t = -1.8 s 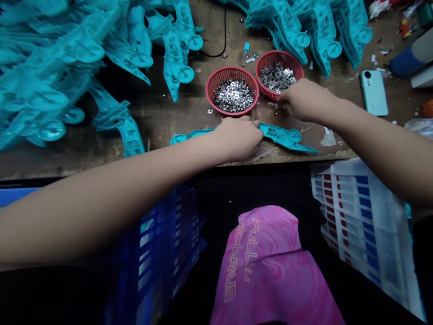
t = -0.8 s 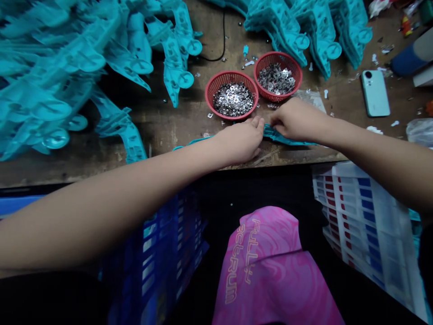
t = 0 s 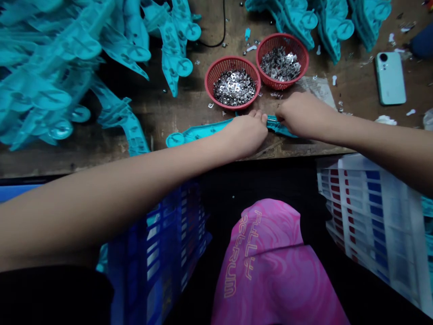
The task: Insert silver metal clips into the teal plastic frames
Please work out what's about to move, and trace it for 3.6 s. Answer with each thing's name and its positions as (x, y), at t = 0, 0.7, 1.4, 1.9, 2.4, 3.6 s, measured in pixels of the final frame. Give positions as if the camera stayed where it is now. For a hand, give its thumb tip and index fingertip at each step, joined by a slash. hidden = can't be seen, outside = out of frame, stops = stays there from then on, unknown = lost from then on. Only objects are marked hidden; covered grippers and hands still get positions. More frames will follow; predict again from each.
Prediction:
teal plastic frame: (253, 127) (257, 129) (255, 128) (254, 126) (262, 125) (262, 125)
thin metal pick tool: hidden (285, 95) (283, 100) hidden hidden (299, 101)
left hand: (258, 129)/(263, 115) (257, 138)/(266, 116) (254, 139)/(263, 117) (259, 138)/(262, 120) (191, 66)/(187, 50) (225, 35)/outside
right hand: (283, 119)/(281, 122) (280, 92)/(275, 84) (287, 101)/(285, 104) (274, 135)/(273, 121) (284, 114)/(288, 101) (280, 26)/(263, 61)

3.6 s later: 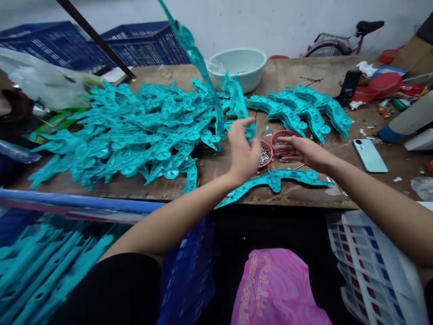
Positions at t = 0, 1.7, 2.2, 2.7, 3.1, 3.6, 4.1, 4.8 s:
teal plastic frame: (240, 108) hidden (270, 179) stops
small silver metal clip: hidden hidden hidden (291, 135) (290, 160) (296, 171) stops

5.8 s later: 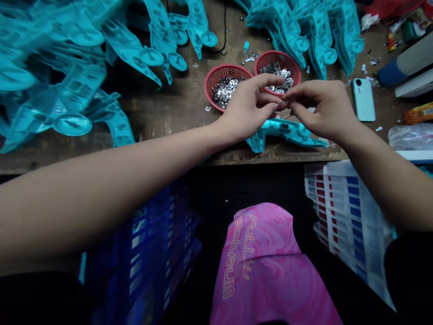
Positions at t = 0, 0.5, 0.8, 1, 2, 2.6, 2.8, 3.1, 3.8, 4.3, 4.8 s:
small silver metal clip: (284, 101) (283, 107) (284, 114) (281, 119) hidden hidden hidden hidden hidden hidden hidden
left hand: (278, 103)/(290, 85) (278, 108)/(287, 94) (273, 136)/(284, 117) (269, 146)/(277, 133) (265, 142)/(271, 131) stops
right hand: (283, 104)/(276, 99) (273, 112)/(272, 99) (279, 117)/(278, 113) (279, 124)/(277, 122) unknown

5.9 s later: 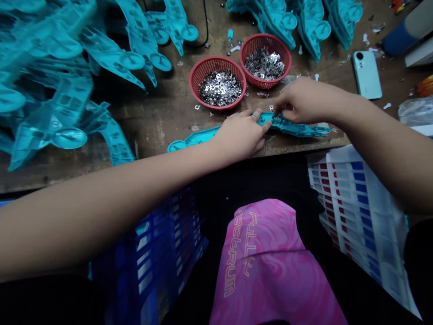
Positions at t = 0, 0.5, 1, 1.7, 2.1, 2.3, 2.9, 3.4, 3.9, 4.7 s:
left hand: (259, 138)/(267, 125) (259, 138)/(267, 123) (259, 137)/(268, 124) (259, 138)/(269, 124) (259, 138)/(268, 124) (260, 137)/(267, 125) (259, 138)/(268, 125) (259, 138)/(268, 126) (256, 139)/(260, 122) (256, 128)/(262, 113)
right hand: (279, 116)/(273, 117) (282, 121)/(279, 120) (276, 127)/(273, 120) (273, 123)/(270, 120) (273, 117)/(270, 117) (280, 114)/(277, 115) (282, 114)/(283, 117) (280, 120)/(279, 118) (296, 95)/(291, 97) (274, 119)/(275, 119)

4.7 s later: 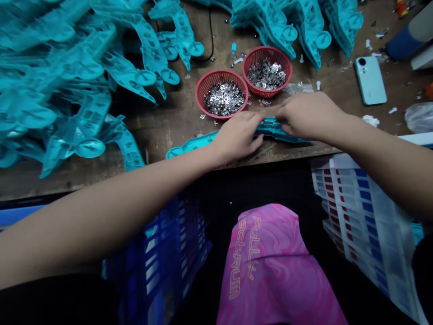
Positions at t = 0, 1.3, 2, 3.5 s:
teal plastic frame: (250, 131) (250, 131) (251, 131) (240, 132)
left hand: (259, 135)/(264, 120) (257, 136)/(259, 134) (257, 135)/(263, 127) (231, 118)/(219, 118)
right hand: (276, 126)/(277, 125) (268, 113)/(266, 110) (267, 118)/(263, 114) (272, 135)/(264, 119)

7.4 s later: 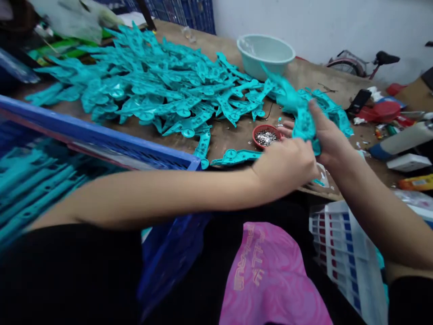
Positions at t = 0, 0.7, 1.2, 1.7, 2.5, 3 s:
teal plastic frame: (302, 117) (272, 156) (270, 162) (266, 160) (269, 158) (276, 157)
left hand: (287, 145)/(291, 142) (252, 153)/(252, 149) (254, 162)/(257, 154) (250, 164)/(251, 157) (275, 183)/(281, 163) (276, 163)/(272, 152)
right hand: (296, 109)/(282, 120) (290, 168)/(287, 152) (288, 175)/(288, 162) (285, 171)/(285, 159) (287, 168)/(289, 156) (283, 140)/(280, 137)

